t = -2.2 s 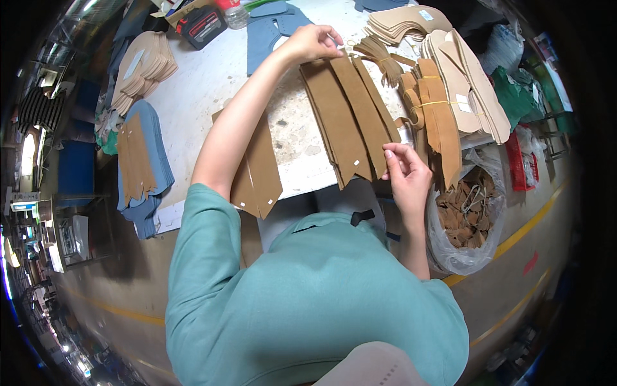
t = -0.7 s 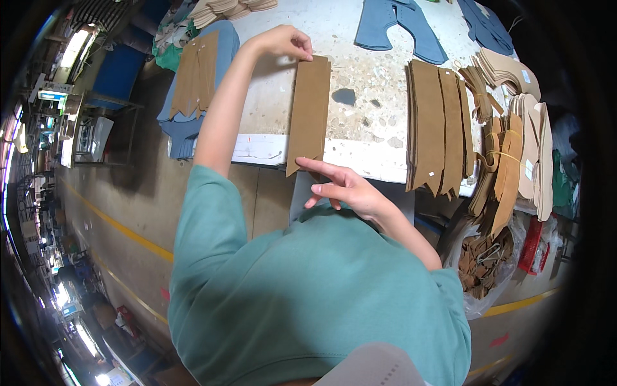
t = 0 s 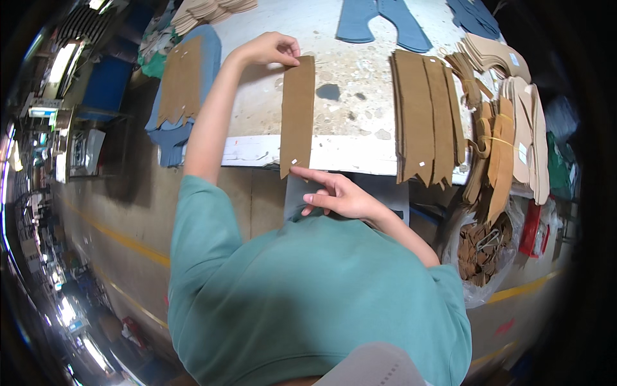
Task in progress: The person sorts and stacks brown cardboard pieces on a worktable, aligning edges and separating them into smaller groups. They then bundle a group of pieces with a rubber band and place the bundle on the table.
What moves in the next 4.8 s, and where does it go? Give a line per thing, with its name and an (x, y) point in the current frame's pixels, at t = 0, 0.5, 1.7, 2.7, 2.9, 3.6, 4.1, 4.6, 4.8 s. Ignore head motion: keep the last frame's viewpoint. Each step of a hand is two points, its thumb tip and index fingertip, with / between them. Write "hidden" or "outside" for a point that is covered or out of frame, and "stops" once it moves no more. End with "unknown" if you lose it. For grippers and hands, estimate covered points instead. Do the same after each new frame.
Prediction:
stack of wide brown notched pieces: (298, 114) (413, 111) (408, 109) stops
bundle of narrow brown strips: (468, 78) (468, 78) (467, 66) (403, 183) (394, 179) (351, 139) (331, 132) (325, 151) (324, 150)
yellow rubber band: (468, 78) (468, 78) hidden hidden hidden hidden (333, 143) (331, 147) (330, 148)
left hand: (297, 64)/(296, 59) (399, 52)/(395, 45) (379, 164)/(378, 160) (379, 160)/(382, 122) (399, 201)/(409, 161) (348, 127)/(366, 126) (341, 146)/(342, 130) (322, 150)/(338, 129) (325, 151)/(341, 131)
right hand: (307, 200)/(294, 170) (424, 203)/(412, 169) (461, 79)/(475, 71) (438, 183)/(423, 157) (409, 190)/(388, 172) (374, 136)/(367, 127) (342, 133)/(344, 121) (342, 142)/(337, 126) (344, 144)/(336, 127)

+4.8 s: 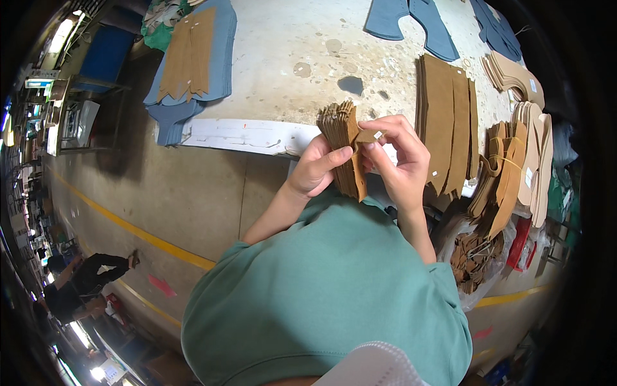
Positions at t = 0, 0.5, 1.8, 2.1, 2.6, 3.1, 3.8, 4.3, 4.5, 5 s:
bundle of narrow brown strips: (344, 147) (349, 138) (319, 128) (290, 114) (316, 127) (320, 125) (326, 128) (330, 121) (328, 121) (317, 147)
yellow rubber band: (348, 144) (347, 150) hidden hidden hidden (389, 116) stops
left hand: (346, 149)/(363, 129) (360, 147)/(365, 131) (321, 113)/(334, 118) (255, 88)/(275, 93) (307, 103)/(322, 99) (309, 105)/(337, 92) (317, 111)/(342, 94) (324, 113)/(342, 96) (323, 112)/(342, 98) (312, 123)/(329, 114)
right hand: (366, 143)/(362, 125) (365, 138)/(369, 118) (336, 157)/(336, 150) (341, 168)/(339, 155) (364, 123)/(362, 110) (331, 139)/(335, 113) (341, 136)/(342, 112) (339, 134)/(343, 109) (338, 131)/(340, 108) (347, 131)/(338, 106)

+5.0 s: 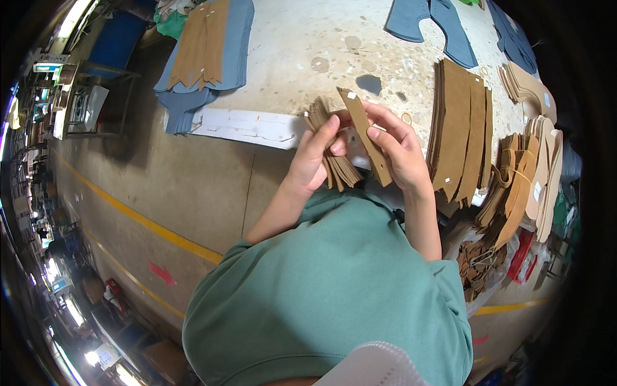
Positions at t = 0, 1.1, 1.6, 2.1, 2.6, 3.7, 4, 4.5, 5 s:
bundle of narrow brown strips: (332, 145) (330, 130) (328, 130) (322, 129) (298, 150) (323, 150) (322, 151) (325, 153) (328, 152)
narrow brown strip: hidden hidden hidden (350, 128) (348, 131) (344, 115) stops
left hand: (328, 120)/(345, 112) (337, 123)/(340, 114) (334, 121)/(340, 116) (324, 116)/(335, 112) (292, 133)/(310, 131) (325, 140)/(335, 132) (325, 142)/(334, 133) (330, 147)/(337, 136) (336, 144)/(343, 136)
right hand: (364, 130)/(356, 104) (346, 124)/(342, 103) (344, 121)/(341, 106) (353, 111)/(355, 108) (349, 116)/(354, 113) (340, 138)/(338, 118) (340, 139)/(339, 123) (346, 144)/(343, 136) (347, 142)/(344, 133)

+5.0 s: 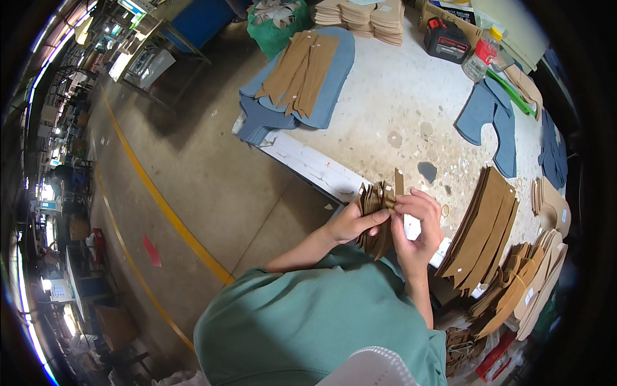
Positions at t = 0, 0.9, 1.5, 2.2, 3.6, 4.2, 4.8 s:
left hand: (385, 213)/(392, 207) (379, 213)/(389, 204) (385, 219)/(395, 210) stops

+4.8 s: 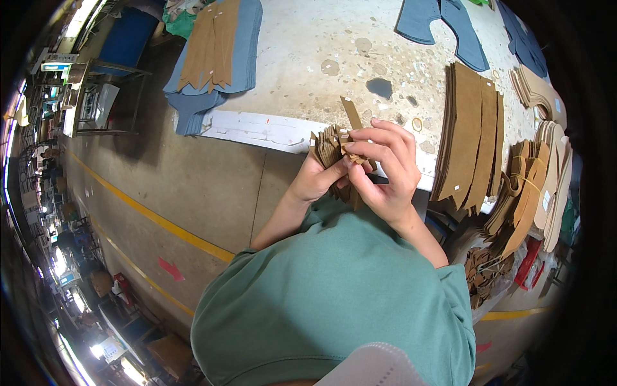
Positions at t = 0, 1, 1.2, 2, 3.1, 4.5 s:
bundle of narrow brown strips: (336, 158) (339, 159) (337, 158) (350, 169) (350, 163) (300, 142)
left hand: (348, 159)/(358, 147) (346, 162)/(360, 152) (346, 162)/(356, 152) (366, 169)/(367, 164) (362, 154)/(365, 149) (277, 115)/(305, 115)

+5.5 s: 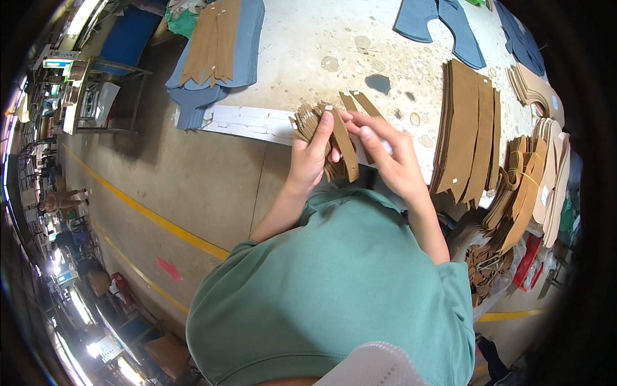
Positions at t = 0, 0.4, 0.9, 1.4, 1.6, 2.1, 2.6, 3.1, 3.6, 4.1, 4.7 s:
bundle of narrow brown strips: (326, 140) (322, 140) (323, 141) (330, 150) (334, 151) (342, 160) (341, 157) (334, 143) (288, 137) (330, 142) (336, 146)
small stack of narrow brown strips: hidden (357, 143) (399, 84) (401, 87) (403, 88) (411, 93) stops
left hand: (321, 111)/(344, 117) (327, 112)/(346, 106) (321, 113)/(335, 111) (338, 123)/(343, 127) (347, 129)/(346, 133) (359, 162)/(350, 161) (337, 143)/(358, 138) (330, 131)/(343, 119) (282, 126)/(299, 114) (329, 132)/(339, 118) (333, 133)/(341, 123)
right hand: (361, 131)/(358, 114) (360, 139)/(357, 128) (408, 97)/(411, 91) (411, 89)/(409, 85) (414, 91)/(417, 84) (384, 124)/(379, 102) (351, 130)/(352, 111) (349, 125)/(351, 118) (342, 116)/(339, 102) (351, 122)/(351, 117) (349, 130)/(349, 121)

